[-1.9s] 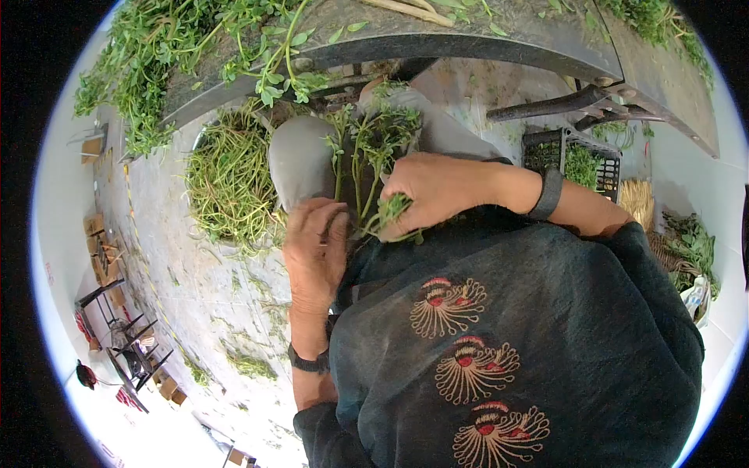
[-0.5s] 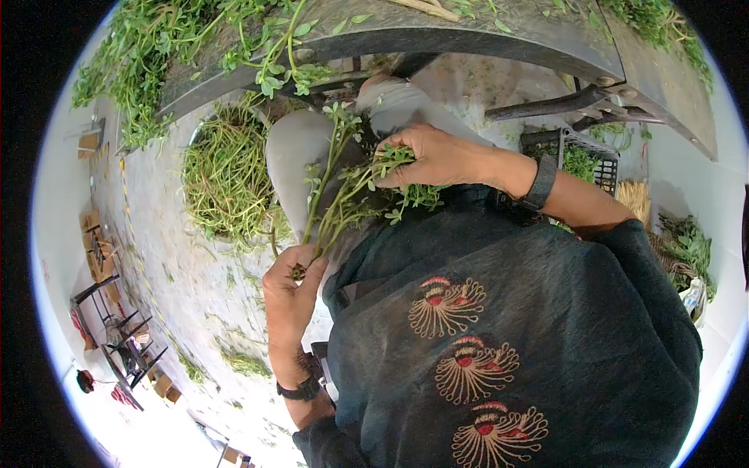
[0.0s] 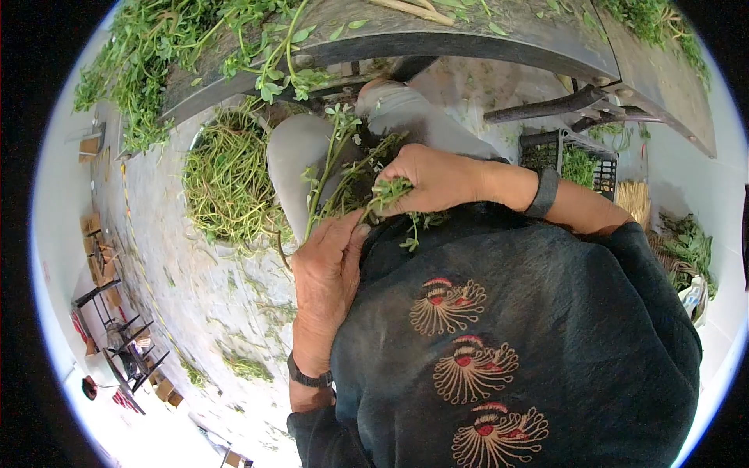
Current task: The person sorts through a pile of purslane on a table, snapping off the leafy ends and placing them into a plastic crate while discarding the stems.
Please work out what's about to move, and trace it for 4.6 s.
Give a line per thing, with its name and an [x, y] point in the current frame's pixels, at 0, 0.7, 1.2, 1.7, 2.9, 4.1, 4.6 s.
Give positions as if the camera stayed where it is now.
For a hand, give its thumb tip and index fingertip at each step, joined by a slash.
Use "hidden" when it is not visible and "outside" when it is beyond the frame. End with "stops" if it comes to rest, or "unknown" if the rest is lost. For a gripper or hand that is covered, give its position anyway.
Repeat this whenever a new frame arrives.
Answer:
branched purslane stalk: [335, 193] [334, 188] [348, 174] [339, 171] [328, 176] [305, 155] [343, 171]
bunch of leafy purslane tips: [400, 205] [511, 142] [607, 213] hidden hidden hidden hidden
left hand: [364, 235]/[359, 211] [242, 251]/[217, 239] [340, 211]/[327, 190] [326, 196]/[320, 182] [330, 219]/[335, 218] [298, 199]/[311, 195] [322, 223]/[321, 213]
right hand: [387, 217]/[387, 202] [500, 135]/[499, 129] [610, 216]/[618, 215] [544, 129]/[537, 125] [351, 199]/[345, 199] [331, 223]/[343, 197] [342, 217]/[342, 199]

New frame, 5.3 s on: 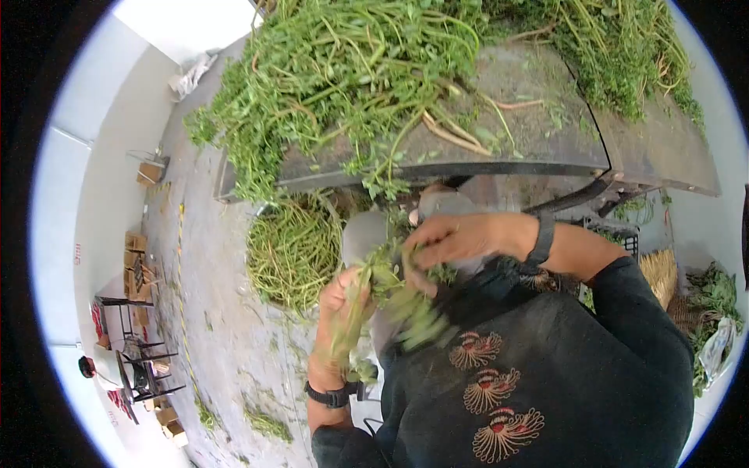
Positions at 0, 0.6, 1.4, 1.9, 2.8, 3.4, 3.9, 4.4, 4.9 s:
branched purslane stalk: [372, 292] [407, 237] [431, 246] [431, 251] [418, 237] [408, 241] [435, 245] [382, 256] [382, 257]
bunch of leafy purslane tips: hidden [437, 236] [451, 261] [508, 204] [473, 227] [444, 269] [479, 248] [495, 228] [423, 226]
left hand: [365, 276]/[379, 268] [391, 270]/[397, 265] [420, 281]/[427, 286] [403, 276]/[410, 279] [408, 261]/[402, 250] [414, 268]/[408, 263] [403, 259]/[395, 240] [344, 263]/[341, 251] [385, 296]/[371, 270]
right hand: [411, 266]/[409, 279] [426, 254]/[420, 232] [439, 276]/[446, 264] [480, 218]/[473, 224] [458, 243]/[455, 241] [446, 278]/[449, 263] [461, 252]/[453, 261] [468, 231]/[460, 221] [407, 232]/[413, 219]

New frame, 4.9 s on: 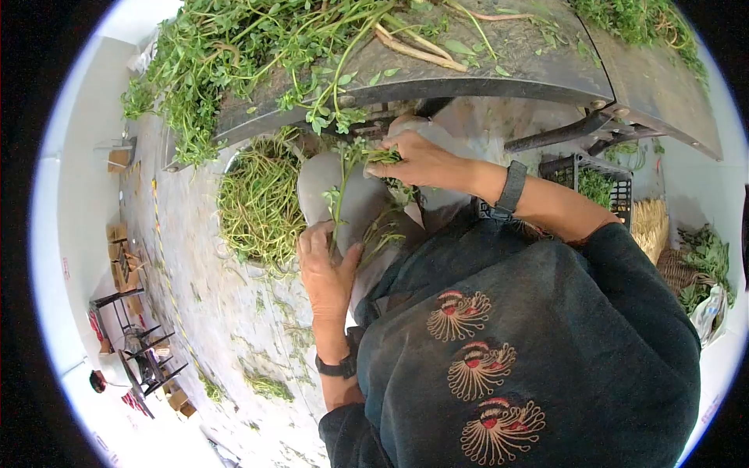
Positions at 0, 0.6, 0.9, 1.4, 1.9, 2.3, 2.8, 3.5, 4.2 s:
branched purslane stalk: [343, 205] [347, 216] [344, 226] [357, 207] [349, 217] [351, 220] [348, 187] [359, 201] [349, 173]
bunch of leafy purslane tips: [389, 164] [389, 176] [349, 210] [363, 267] [404, 175] [377, 219] [377, 217] [377, 213] [391, 164]
left hand: [351, 249]/[330, 222] [356, 257]/[349, 247] [354, 265]/[351, 255] [342, 238]/[336, 233] [335, 242]/[332, 237] [347, 250]/[345, 245] [353, 208]/[348, 197] [361, 220]/[352, 217] [341, 208]/[338, 212]
right hand: [368, 172]/[377, 156] [374, 189]/[377, 170] [350, 220]/[342, 204] [364, 269]/[367, 253] [376, 177]/[377, 167] [380, 241]/[375, 221] [379, 184]/[356, 179] [374, 225]/[381, 209] [380, 171]/[375, 163]

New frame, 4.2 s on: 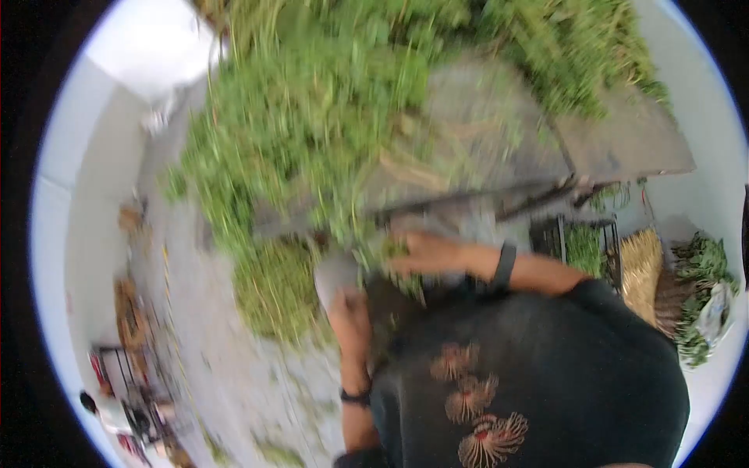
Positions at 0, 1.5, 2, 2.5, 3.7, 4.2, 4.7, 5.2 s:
branched purslane stalk: [365, 267] [379, 292] [385, 291] [342, 281] [366, 300] [224, 310] hidden hidden
bunch of leafy purslane tips: [398, 260] [402, 273] [400, 282] [397, 257] [397, 290] [412, 274] [407, 268] [421, 250]
left hand: [359, 294]/[357, 297] [373, 310]/[370, 303] [387, 297]/[383, 290] [324, 289]/[333, 301] [367, 291]/[368, 285] [220, 308]/[225, 303] [236, 291]/[223, 281] [347, 290]/[339, 292]
right hand: [390, 266]/[385, 259] [398, 282]/[395, 265] [403, 286]/[398, 272] [381, 266]/[383, 260] [387, 294]/[386, 283] [390, 273]/[398, 270] [386, 263]/[392, 260] [405, 239]/[407, 246]

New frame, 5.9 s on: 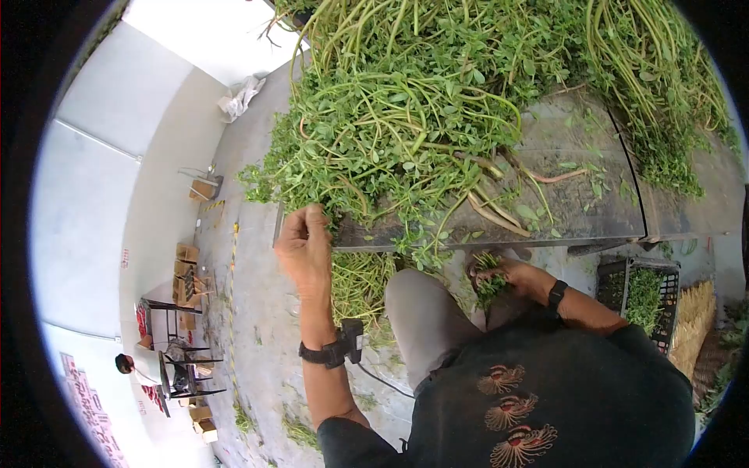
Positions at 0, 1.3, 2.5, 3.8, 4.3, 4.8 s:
bunch of leafy purslane tips: [488, 278] [488, 279] [494, 293] [487, 260] [537, 242] [497, 295]
long thick purslane stalk: hidden hidden [416, 68] [403, 193] [449, 156] [423, 201]
left hand: [316, 209]/[319, 211] [334, 120]/[323, 106] [549, 134]/[533, 123] [471, 294]/[476, 287] [446, 282]/[444, 272] [440, 264]/[443, 246]
right hand: [489, 278]/[477, 268] [480, 275]/[477, 270] [479, 277]/[482, 267] [464, 259]/[461, 237] [508, 239]/[506, 238] [492, 293]/[488, 285]

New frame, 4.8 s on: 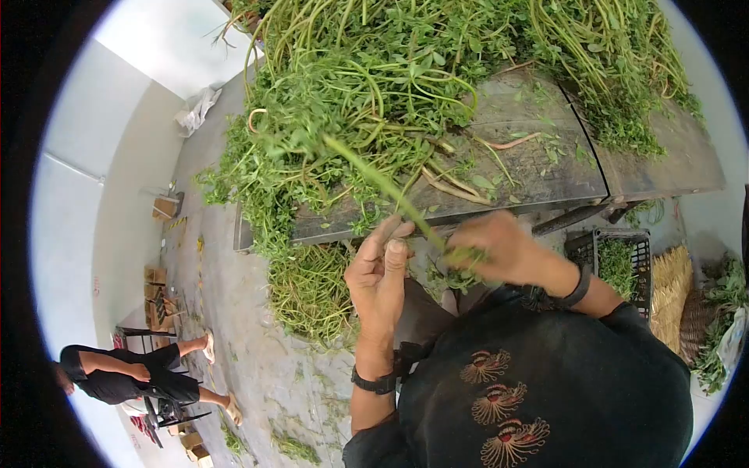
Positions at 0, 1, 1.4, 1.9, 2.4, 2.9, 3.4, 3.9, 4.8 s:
bunch of leafy purslane tips: [461, 264] [469, 269] [477, 291] [479, 291] [482, 305] [460, 295] [456, 306] [457, 328] [493, 282]
long thick purslane stalk: [374, 178] [329, 208] [329, 208] [329, 208] [329, 208] [329, 208] [329, 208] [329, 208] [358, 245]
short purslane sprig: [438, 265] [430, 283] [423, 287] [419, 287] [410, 286] [414, 281] [413, 276] hidden hidden
left hand: [397, 235]/[399, 219] [445, 291]/[446, 289] [414, 283]/[425, 284] [433, 292]/[433, 286] [417, 281]/[420, 279] [422, 280]/[430, 273] [424, 280]/[421, 275] [327, 290]/[327, 292] [384, 261]/[397, 260]
right hand: [455, 263]/[450, 256] [444, 265]/[438, 260] [450, 291]/[449, 285] [453, 298]/[455, 286] [455, 304]/[449, 300] [437, 292]/[429, 281] [438, 307]/[443, 298] [442, 327]/[443, 321] [474, 270]/[471, 271]

